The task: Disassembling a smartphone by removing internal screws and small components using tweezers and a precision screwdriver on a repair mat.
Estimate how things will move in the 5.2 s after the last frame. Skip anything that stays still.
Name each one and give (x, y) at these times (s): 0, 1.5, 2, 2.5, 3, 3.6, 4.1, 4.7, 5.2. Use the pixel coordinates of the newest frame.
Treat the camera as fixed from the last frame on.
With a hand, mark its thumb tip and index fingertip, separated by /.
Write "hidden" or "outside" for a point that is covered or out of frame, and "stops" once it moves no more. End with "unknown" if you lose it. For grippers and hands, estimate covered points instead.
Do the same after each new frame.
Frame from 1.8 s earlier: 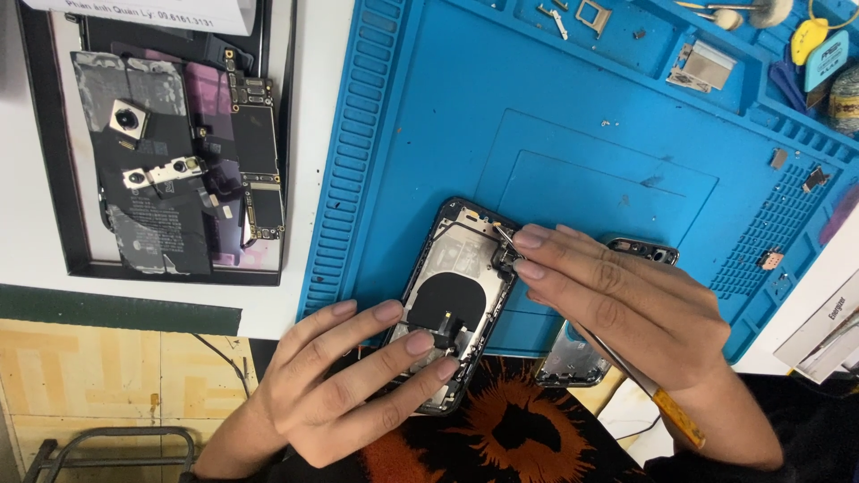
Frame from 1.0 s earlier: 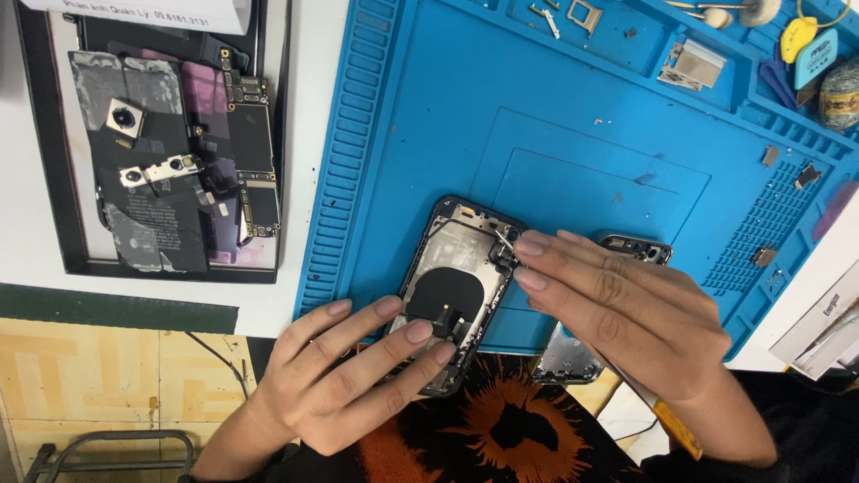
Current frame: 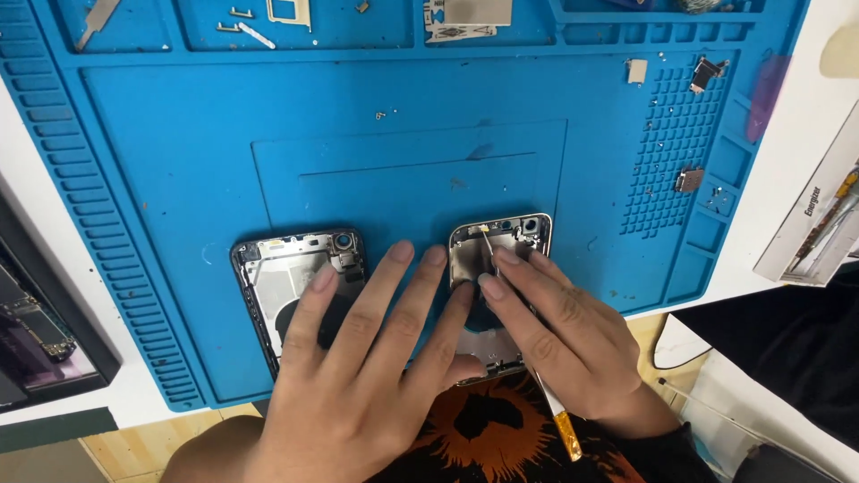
tweezers with orange taped end: (534, 357) (564, 344) (574, 350) (561, 337) stops
left hand: (490, 368)/(470, 289) (478, 338)/(472, 282) (479, 340)/(475, 278) (476, 332)/(472, 270) (472, 337)/(473, 273) stops
right hand: (499, 302)/(489, 280) (501, 299)/(502, 272) (507, 294)/(517, 274) (498, 287)/(509, 266) (500, 283)/(508, 266) (501, 278)/(508, 260) (498, 281)/(512, 265) (499, 281)/(512, 264) (493, 289)/(505, 264)

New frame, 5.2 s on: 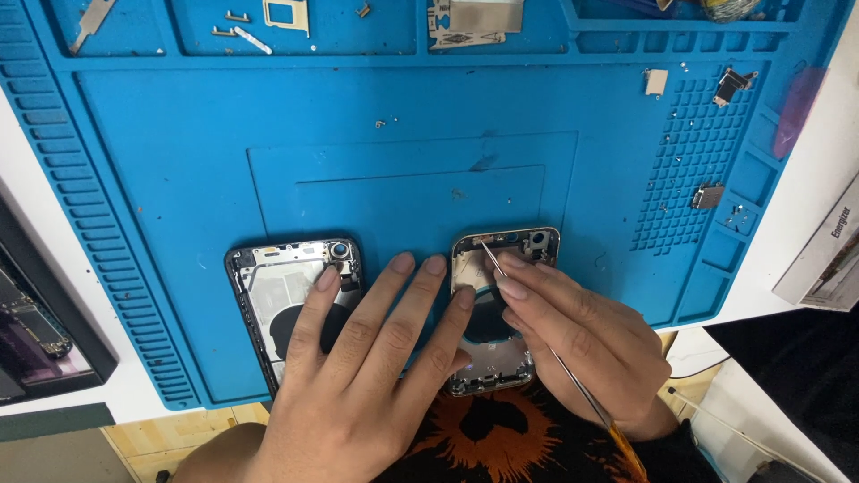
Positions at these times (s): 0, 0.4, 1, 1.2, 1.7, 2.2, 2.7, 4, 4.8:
tweezers with orange taped end: (562, 362) (563, 360) (562, 362) (561, 364) (562, 364) (563, 368) (564, 366) (705, 462) outside
black phone housing with charging coil: (297, 325) (297, 325) (297, 325) (297, 325) (297, 325) (297, 325) (297, 325) (297, 325) (324, 466)
left hand: (469, 362)/(472, 294) (469, 360)/(470, 294) (463, 360)/(470, 294) (465, 361)/(469, 295) (464, 362)/(471, 295) (468, 363)/(470, 296) (468, 363)/(472, 293) (475, 381)/(485, 332) outside
right hand: (494, 309)/(506, 286) (494, 292)/(510, 280) (498, 296)/(512, 284) (496, 298)/(507, 286) (499, 299)/(509, 287) (499, 303)/(510, 292) (500, 304)/(512, 291) (653, 422)/(642, 371) outside

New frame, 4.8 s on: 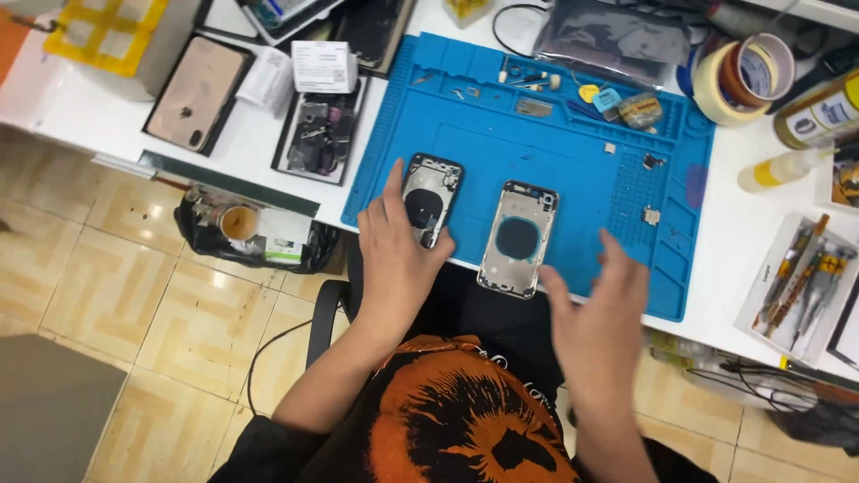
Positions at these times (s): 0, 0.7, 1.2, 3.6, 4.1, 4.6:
black phone housing with charging coil: (428, 201) (166, 91) (344, 6) (420, 55) stops
silver phone housing with blue-ringed coil: (518, 239) (517, 222) (479, 213) (478, 63) stops
box tray holding an opened phone with blue-labelled battery: (285, 13) (285, 13) (285, 13) hidden (308, 2) (261, 6)
left hand: (442, 230)/(396, 164) (181, 126)/(71, 54) (355, 50)/outside unknown
right hand: (550, 265)/(614, 230) (464, 252)/(526, 185) (437, 236)/(487, 165) (448, 79)/(495, 21) (481, 36)/(509, 10) (665, 127)/(674, 103)

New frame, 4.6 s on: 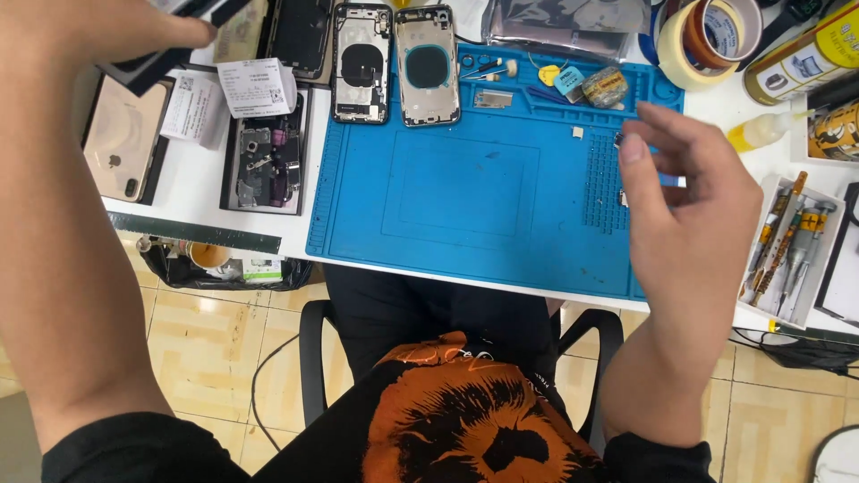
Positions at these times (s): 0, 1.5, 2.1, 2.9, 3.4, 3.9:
box tray holding an opened phone with blue-labelled battery: (168, 38) (376, 210) stops
anti-static bag containing a phone screen: (564, 23) (564, 23) (564, 23) hidden hidden outside
left hand: (217, 47)/(161, 8) (401, 228)/(324, 167) (409, 228)/(330, 168) (425, 236)/(333, 177) (431, 260)/(355, 182) outside/(575, 440)
right hand: (632, 141)/(638, 111) (451, 65)/(452, 45) (444, 64)/(446, 57) unknown

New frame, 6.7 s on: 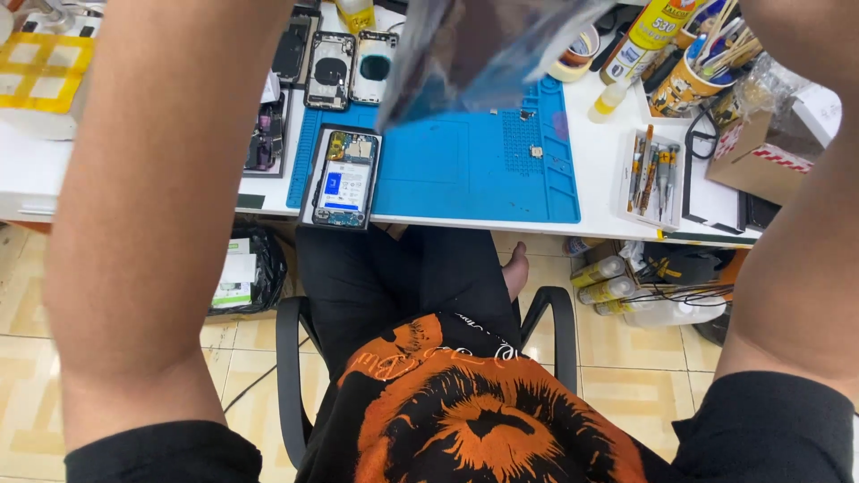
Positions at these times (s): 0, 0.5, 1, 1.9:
anti-static bag containing a phone screen: hidden (598, 171) (541, 193) (472, 259)

